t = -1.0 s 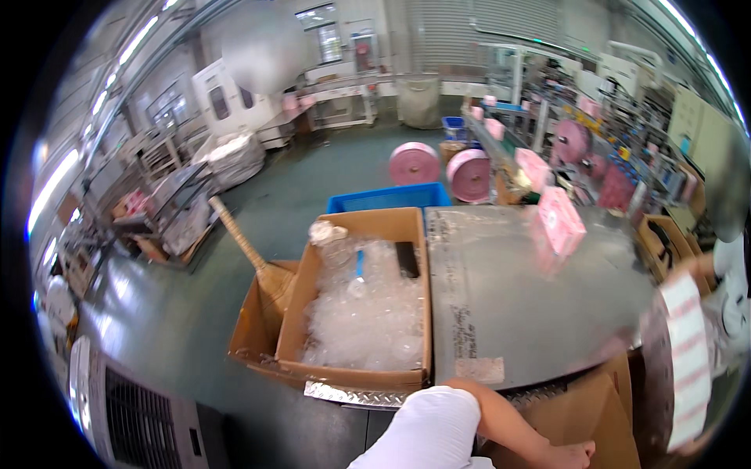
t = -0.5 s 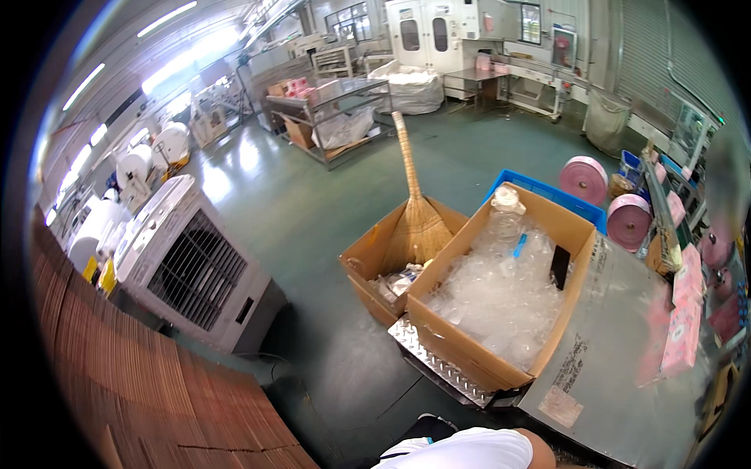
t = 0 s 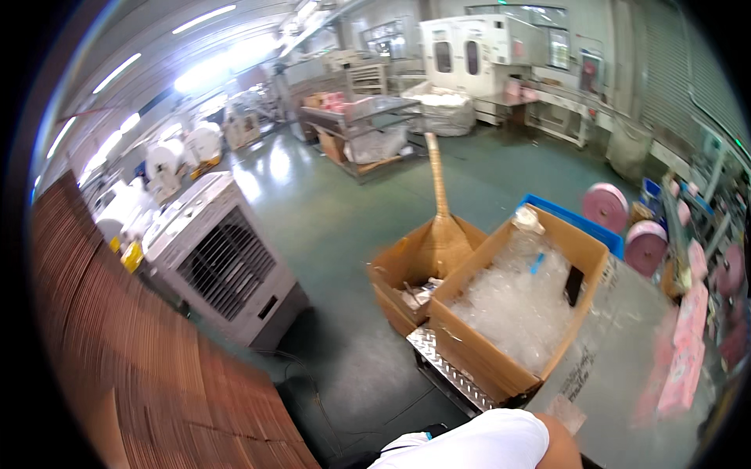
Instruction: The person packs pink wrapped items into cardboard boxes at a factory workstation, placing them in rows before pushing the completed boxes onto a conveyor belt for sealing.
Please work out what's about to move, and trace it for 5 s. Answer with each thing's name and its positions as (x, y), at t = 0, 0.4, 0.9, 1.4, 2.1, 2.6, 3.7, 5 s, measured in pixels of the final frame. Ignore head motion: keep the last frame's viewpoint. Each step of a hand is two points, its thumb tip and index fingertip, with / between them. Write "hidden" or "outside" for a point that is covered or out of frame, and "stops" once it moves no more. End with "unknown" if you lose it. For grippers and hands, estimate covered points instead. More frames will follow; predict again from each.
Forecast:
bunch of clear plastic pieces: hidden hidden hidden hidden hidden hidden (532, 306) outside
left hand: outside outside outside outside outside (537, 411)/(537, 400) (533, 319)/(536, 315) outside
right hand: (573, 356)/(581, 346) (591, 376)/(598, 366) outside unknown

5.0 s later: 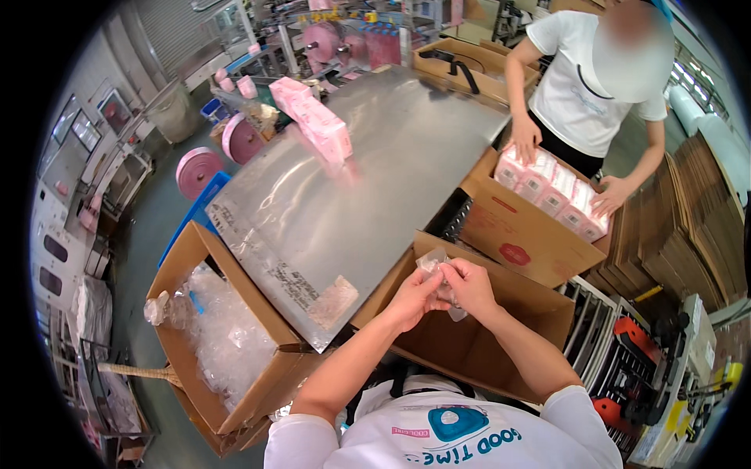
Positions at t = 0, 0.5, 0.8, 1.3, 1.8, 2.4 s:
bunch of clear plastic pieces: (444, 281) (495, 331) hidden hidden hidden hidden
pink wrapped tissue pack: (325, 131) (325, 131) (325, 131) (325, 131) (325, 131) (240, 187)
pink wrapped tissue pack: (291, 97) (291, 97) (291, 97) (305, 98) (356, 106) (282, 185)
pink wrapped tissue pack: (246, 87) (246, 87) (246, 87) (258, 90) (266, 114) (198, 167)
left hand: (440, 273)/(448, 269) (215, 344)/(193, 336) (206, 308)/(193, 299) (300, 104)/(289, 94) (314, 130)/(307, 127) (255, 222)/(238, 207)
right hand: (443, 269)/(443, 270) (489, 350)/(489, 343) (448, 335)/(450, 339) (323, 107)/(328, 87) (369, 120)/(379, 95) (297, 140)/(293, 117)

